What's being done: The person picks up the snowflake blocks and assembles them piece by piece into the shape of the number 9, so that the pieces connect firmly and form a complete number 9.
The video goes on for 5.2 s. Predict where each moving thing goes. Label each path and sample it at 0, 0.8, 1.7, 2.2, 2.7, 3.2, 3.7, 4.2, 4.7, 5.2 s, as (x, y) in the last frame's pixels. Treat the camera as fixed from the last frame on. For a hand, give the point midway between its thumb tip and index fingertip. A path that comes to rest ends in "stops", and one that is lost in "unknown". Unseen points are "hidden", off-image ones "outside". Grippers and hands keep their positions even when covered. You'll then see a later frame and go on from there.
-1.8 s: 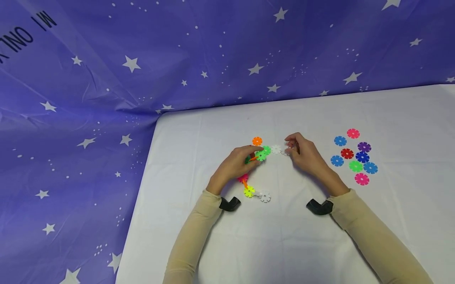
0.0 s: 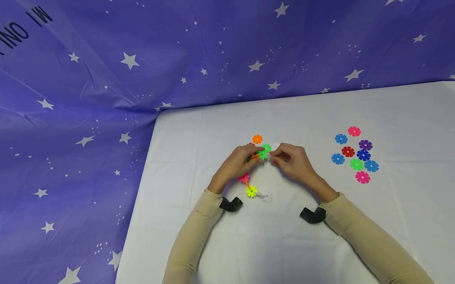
right hand: (270, 159) (273, 157) (278, 145) (278, 149) (275, 150) stops

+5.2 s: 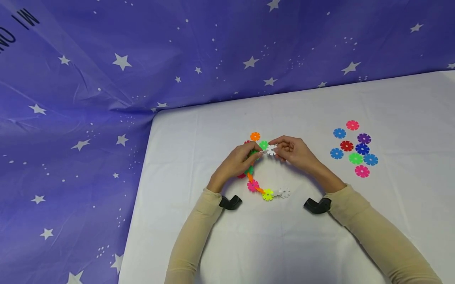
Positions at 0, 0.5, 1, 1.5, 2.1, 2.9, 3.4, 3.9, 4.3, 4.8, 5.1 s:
multicolored snowflake block assembly: (251, 179) (251, 180) (243, 179) (242, 181) (244, 181) (246, 182) (246, 182) (248, 182) (241, 183) stops
white snowflake block: (262, 152) (263, 154) (254, 153) (252, 156) (252, 155) (253, 156) (252, 156) hidden hidden hidden hidden
white snowflake block: (271, 150) (271, 153) (262, 151) (260, 153) (259, 153) (259, 152) (259, 152) (260, 152) (247, 152) stops
light green snowflake block: (263, 145) (263, 145) (263, 145) (267, 145) (271, 150) (268, 153) (267, 153) (266, 151) (256, 152) (253, 152) (252, 149)
orange snowflake block: (255, 136) (255, 136) (255, 136) (255, 136) (255, 136) (255, 136) (255, 136) (255, 136) (255, 136) (256, 138) (266, 141)
left hand: (261, 155) (262, 157) (254, 154) (258, 153) (259, 153) (259, 153) (259, 154) (261, 154) (251, 155) stops
right hand: (271, 148) (271, 151) (269, 142) (265, 147) (270, 150) (267, 154) (268, 154) (267, 154) (265, 146) (256, 139) (266, 139)

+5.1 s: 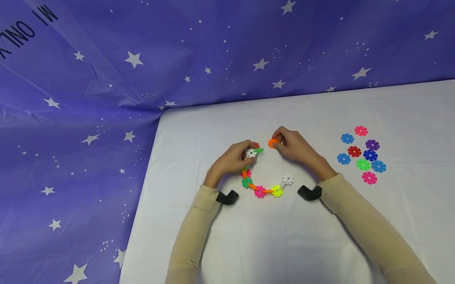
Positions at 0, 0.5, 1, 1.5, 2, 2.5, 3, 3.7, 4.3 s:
multicolored snowflake block assembly: (249, 182) (253, 183) (254, 183) (256, 183) (258, 182) (255, 180) (255, 179) (258, 178) (259, 177)
light green snowflake block: (259, 151) (262, 151) (263, 151) (263, 153) (264, 156) (249, 157) hidden hidden hidden
orange snowflake block: (273, 143) (274, 148) (272, 150) (272, 153) (273, 155) (256, 154) (252, 155) (255, 155) (256, 153)
red snowflake block: (255, 145) (255, 145) (255, 145) (255, 145) (255, 145) (255, 145) (257, 146) (265, 153) (265, 153)
right hand: (273, 142) (273, 145) (271, 148) (271, 148) (269, 151) (264, 147) (255, 147) (265, 155) (266, 158)

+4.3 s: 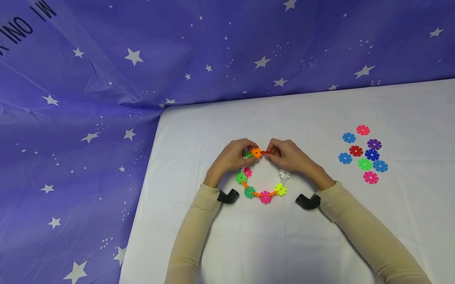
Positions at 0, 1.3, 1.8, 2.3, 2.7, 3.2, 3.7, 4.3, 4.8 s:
multicolored snowflake block assembly: (259, 176) (245, 179) (245, 178) (247, 173) (249, 173) (249, 173) (247, 173) (245, 174) (243, 174)
white snowflake block: hidden (226, 183) (226, 182) (228, 173) (231, 174) (230, 173) (229, 174) (226, 175) (222, 179)
white snowflake block: hidden (225, 176) (225, 176) (229, 171) (232, 168) (232, 167) (231, 168) (227, 170) (222, 172)
orange snowflake block: (257, 152) (230, 159) (231, 159) (237, 153) (238, 152) (237, 152) (236, 152) (233, 153) (229, 155)
red snowflake block: (266, 152) (237, 157) (238, 156) (245, 152) (247, 152) (246, 152) (245, 153) (241, 153) (236, 154)
pink snowflake block: (247, 172) (247, 172) (247, 170) (260, 148) (256, 150) (256, 152) (254, 154) (248, 152) (242, 152)
left hand: (257, 155) (232, 162) (234, 161) (243, 156) (244, 153) (244, 153) (243, 156) stops
right hand: (266, 157) (247, 169) (247, 171) (261, 146) (258, 147) (258, 149) (255, 150) (254, 147) (250, 158)

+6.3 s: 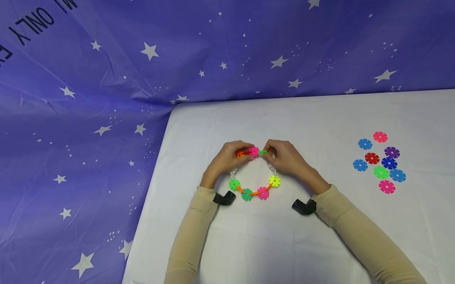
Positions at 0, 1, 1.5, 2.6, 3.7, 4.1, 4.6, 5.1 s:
white snowflake block: (233, 177) (237, 180) (242, 185) (245, 187) (242, 180) (240, 175) (240, 168) (252, 162)
white snowflake block: (233, 171) (236, 173) (239, 178) (241, 179) (240, 172) (241, 165) (244, 160) (250, 156)
light green snowflake block: hidden hidden hidden hidden (242, 164) (245, 161) (250, 157) (258, 156)
orange snowflake block: (240, 154) (242, 155) (244, 159) hidden (247, 159) (250, 157) (258, 155) (266, 157)
red snowflake block: (247, 153) (247, 152) hidden hidden (254, 156) (257, 155) (265, 157) (273, 162)
pink snowflake block: (254, 152) (253, 151) (254, 153) (255, 155) (261, 154) (264, 155) (272, 160) (276, 167)
light green snowflake block: (262, 153) (261, 152) (263, 155) (265, 157) (268, 159) (271, 159) (274, 168) (277, 177)
left hand: (252, 153) (255, 149) (257, 156) (262, 157) (248, 161) (246, 164) (246, 162) (248, 159)
right hand: (263, 156) (270, 154) (274, 162) (272, 161) (275, 163) (271, 161) stops

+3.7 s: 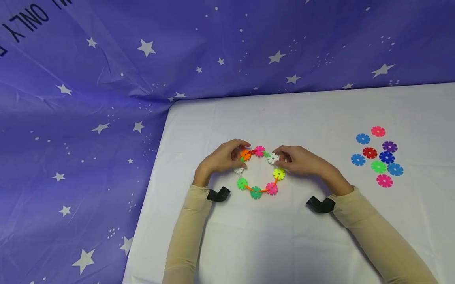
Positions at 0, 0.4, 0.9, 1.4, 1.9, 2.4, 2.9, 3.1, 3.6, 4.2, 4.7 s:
multicolored snowflake block assembly: (259, 172) (258, 171) (256, 172) (255, 172) (264, 172) (267, 172) (275, 171) (278, 170) (280, 167) (282, 163) (285, 163)
white snowflake block: (240, 176) (239, 171) (239, 165) (250, 159) (262, 152) (270, 153) (280, 152) (286, 152) (289, 149) (295, 148) (302, 154)
white snowflake block: (239, 169) (239, 162) (242, 157) (249, 153) (271, 154) (278, 155) (288, 155) (293, 155) (296, 154) (302, 154) (307, 160)
light green snowflake block: (241, 160) (243, 158) (249, 154) (256, 152) (277, 158) (284, 159) (294, 160) (298, 160) (300, 161) (303, 162) (306, 168)
orange snowflake block: (245, 155) (248, 153) (256, 151) (265, 153) (285, 160) (286, 170) (295, 169) (298, 170) (303, 169) (303, 170) (304, 176)
red snowflake block: (252, 152) (255, 152) (264, 153) (271, 158) (285, 172) (288, 176) (295, 177) (299, 177) (300, 176) (298, 176) (297, 181)
pink snowflake block: (259, 151) (262, 152) (270, 156) (275, 163) (284, 180) (286, 183) (292, 184) (296, 184) (296, 183) (292, 181) (290, 185)
light green snowflake block: (267, 155) (269, 155) (272, 164) (275, 173) (278, 187) (280, 189) (284, 188) (287, 188) (288, 186) (283, 181) (281, 182)
light blue snowflake block: (358, 159) (358, 159) (358, 159) (358, 159) (358, 159) (358, 159) (358, 159) (358, 159) (358, 159) (359, 159) (348, 144)
left hand: (247, 157) (245, 161) (245, 158) (247, 155) (265, 151) (268, 155) (271, 152) (277, 151) (281, 148) (289, 144) (298, 147)
right hand: (274, 159) (270, 157) (267, 157) (267, 156) (275, 159) (279, 161) (290, 160) (295, 160) (312, 151) (359, 160) (347, 148)

